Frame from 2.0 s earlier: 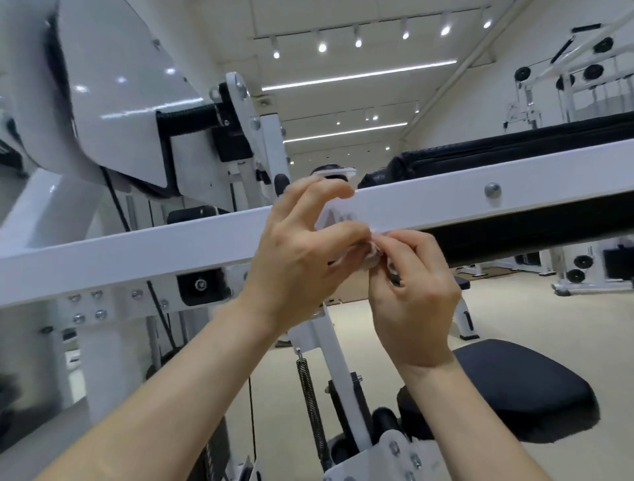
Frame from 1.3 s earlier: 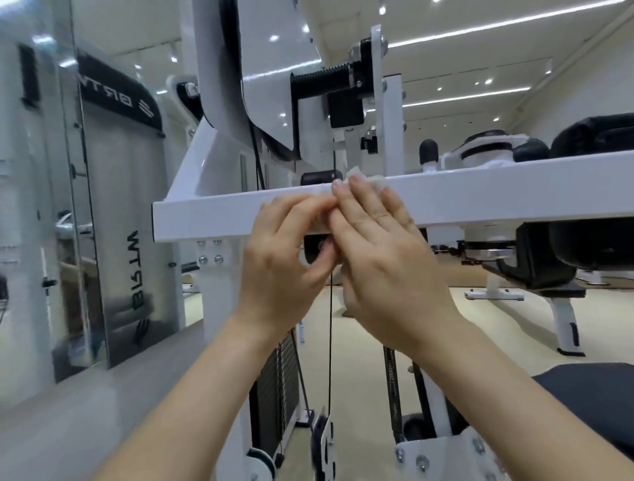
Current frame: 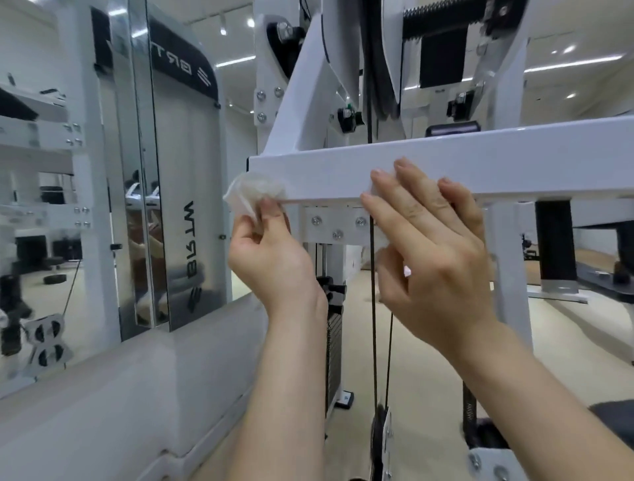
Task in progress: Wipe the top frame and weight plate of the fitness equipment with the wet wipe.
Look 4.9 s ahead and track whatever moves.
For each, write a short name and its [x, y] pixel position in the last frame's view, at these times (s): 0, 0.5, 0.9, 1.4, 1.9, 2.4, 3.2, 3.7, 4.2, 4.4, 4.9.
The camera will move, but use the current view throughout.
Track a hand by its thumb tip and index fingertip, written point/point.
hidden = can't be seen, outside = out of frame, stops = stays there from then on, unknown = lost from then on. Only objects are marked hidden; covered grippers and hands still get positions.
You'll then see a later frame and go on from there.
white wet wipe: [253, 193] [345, 271] [266, 270] [273, 223] [274, 236] [271, 227] [259, 217] [265, 233] [281, 213] [292, 223] [296, 218]
left hand: [269, 197]/[280, 193] [364, 290]/[364, 286] [271, 263]/[273, 275] [261, 219]/[268, 217] [271, 236]/[278, 227] [265, 231]/[261, 206] [259, 225]/[263, 221] [260, 236]/[262, 240] [275, 215]/[273, 213] [285, 217]/[285, 215] [290, 221]/[295, 217]
right hand: [407, 226]/[376, 184] [357, 295]/[365, 268] [298, 266]/[293, 277] [288, 221]/[280, 219] [271, 232]/[273, 219] [272, 234]/[271, 232] [265, 229]/[254, 222] [280, 229]/[271, 219] [298, 228]/[292, 216] [294, 229]/[288, 208] [294, 220]/[292, 203]

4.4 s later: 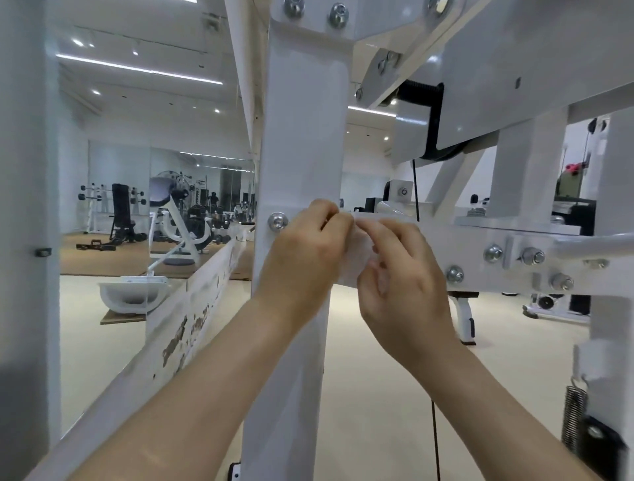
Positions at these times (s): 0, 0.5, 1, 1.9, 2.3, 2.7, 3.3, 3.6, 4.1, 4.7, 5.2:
white wet wipe: [355, 248] [400, 242] [411, 235] [433, 232] [462, 253] [486, 282] [549, 259] [562, 272] [576, 282] [463, 283] [301, 303]
left hand: [331, 235]/[339, 231] [380, 248]/[392, 240] [402, 256]/[416, 242] [400, 272]/[425, 243] [429, 286]/[436, 260] [437, 290]/[448, 252] [425, 294]/[445, 254] [421, 291]/[442, 253] [422, 288]/[446, 253] [352, 334]/[379, 279] [249, 351]/[268, 300]
right hand: [382, 264]/[366, 219] [393, 246]/[393, 209] [421, 244]/[407, 230] [436, 261]/[435, 245] [471, 272]/[458, 263] [483, 288]/[478, 280] [552, 262]/[557, 252] [561, 277]/[562, 270] [574, 283]/[571, 272] [464, 285]/[466, 281] [314, 310]/[309, 300]

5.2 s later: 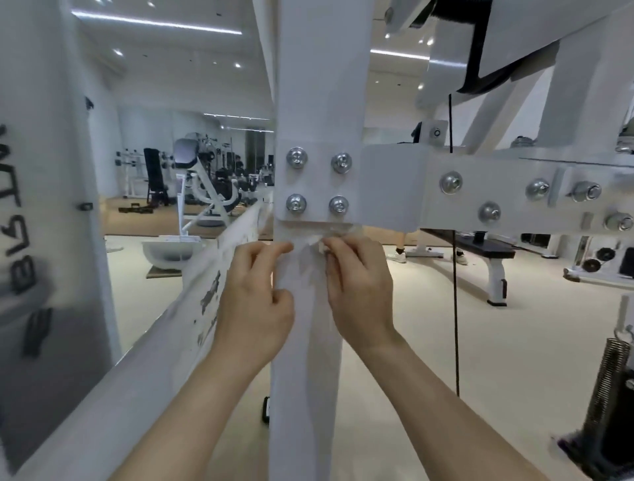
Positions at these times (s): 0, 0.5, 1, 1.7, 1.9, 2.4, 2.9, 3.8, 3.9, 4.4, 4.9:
white wet wipe: [321, 245] [283, 285] [305, 312] [292, 446] outside outside [293, 441] [313, 458] [320, 419] [311, 459] outside
left hand: [271, 290]/[288, 241] [272, 312]/[279, 290] [282, 369]/[293, 333] [275, 466]/[283, 444] outside outside [285, 462]/[300, 453] [272, 469]/[267, 451] outside/[267, 472] outside outside
right hand: [334, 252]/[329, 242] [288, 303]/[280, 293] [314, 345]/[312, 310] [294, 471]/[280, 442] outside outside [318, 445]/[302, 439] [295, 476]/[283, 473] [299, 436]/[289, 432] outside outside

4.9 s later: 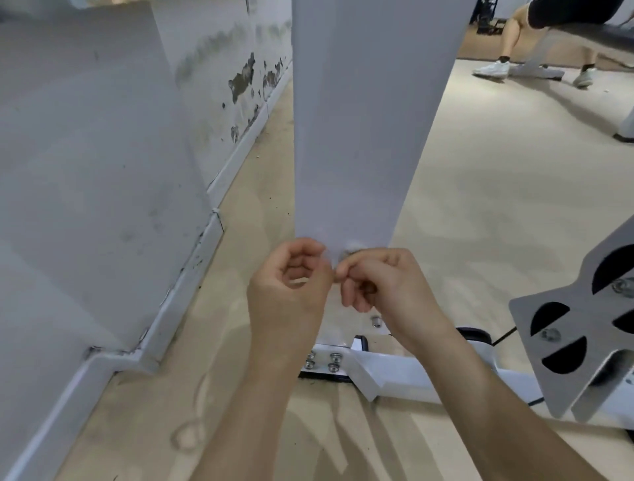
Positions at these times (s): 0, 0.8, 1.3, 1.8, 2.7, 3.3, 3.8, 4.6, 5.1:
white wet wipe: [348, 257] [332, 333] [338, 343] [319, 345] [324, 365] [341, 375] [327, 361] [295, 347] [371, 352]
left hand: [319, 261]/[325, 255] [328, 337]/[333, 333] [328, 351]/[341, 348] [295, 329]/[299, 325] [322, 370]/[324, 361] [347, 380]/[345, 378] [328, 364]/[321, 362] [296, 357]/[294, 350] [370, 368]/[371, 363]
right hand: [350, 276]/[334, 287] [332, 329]/[329, 345] [336, 344]/[330, 343] [324, 349]/[323, 348] [318, 385]/[304, 372] [340, 413]/[329, 391] [329, 395]/[321, 365] [329, 399]/[324, 381] [430, 430]/[415, 413]

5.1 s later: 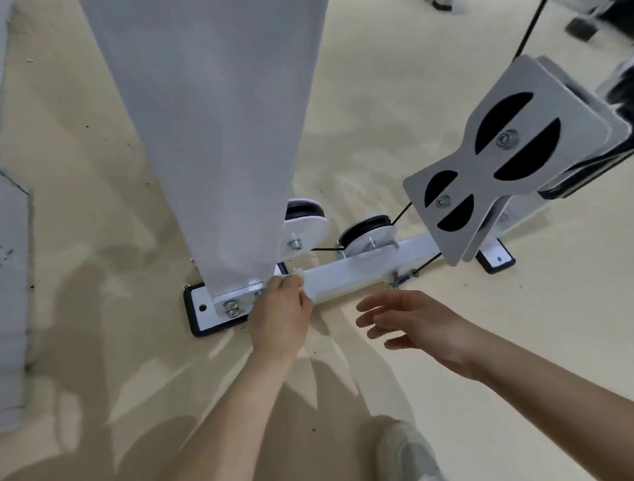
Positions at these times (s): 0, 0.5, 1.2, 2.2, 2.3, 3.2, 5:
white wet wipe: [296, 275] [370, 318] [446, 275] [462, 152] [456, 148] [451, 170] hidden
left hand: [301, 290]/[300, 284] [374, 306]/[372, 297] [424, 250]/[428, 250] [482, 172]/[486, 157] [483, 173]/[482, 160] [503, 185]/[485, 185] unknown
right hand: [374, 322]/[358, 313] [398, 316]/[391, 286] [452, 247]/[454, 259] [622, 124]/[600, 111] unknown

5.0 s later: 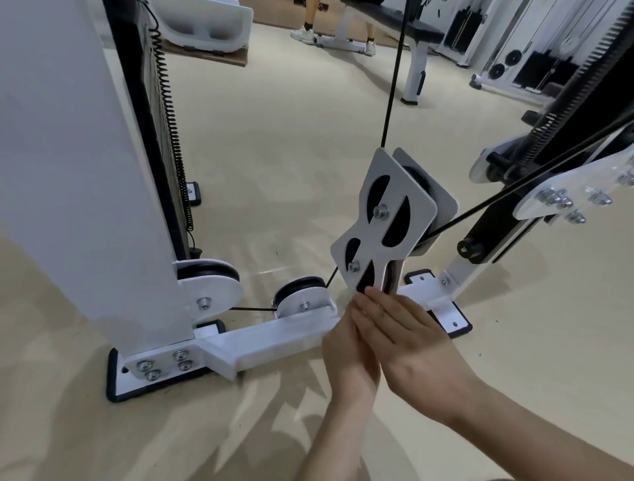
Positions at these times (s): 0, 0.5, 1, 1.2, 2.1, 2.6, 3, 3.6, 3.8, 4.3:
white wet wipe: hidden [375, 294] [340, 229] [337, 229] [382, 244] [409, 328] [382, 306] [378, 307] [382, 300] hidden
right hand: [385, 323]/[362, 309] [377, 329]/[371, 288] [369, 294]/[361, 254] [377, 319]/[354, 268] [422, 293]/[408, 265] [399, 325]/[407, 303] [387, 313]/[368, 298] [385, 307]/[376, 302] [388, 296]/[379, 293] [379, 316]/[389, 327]

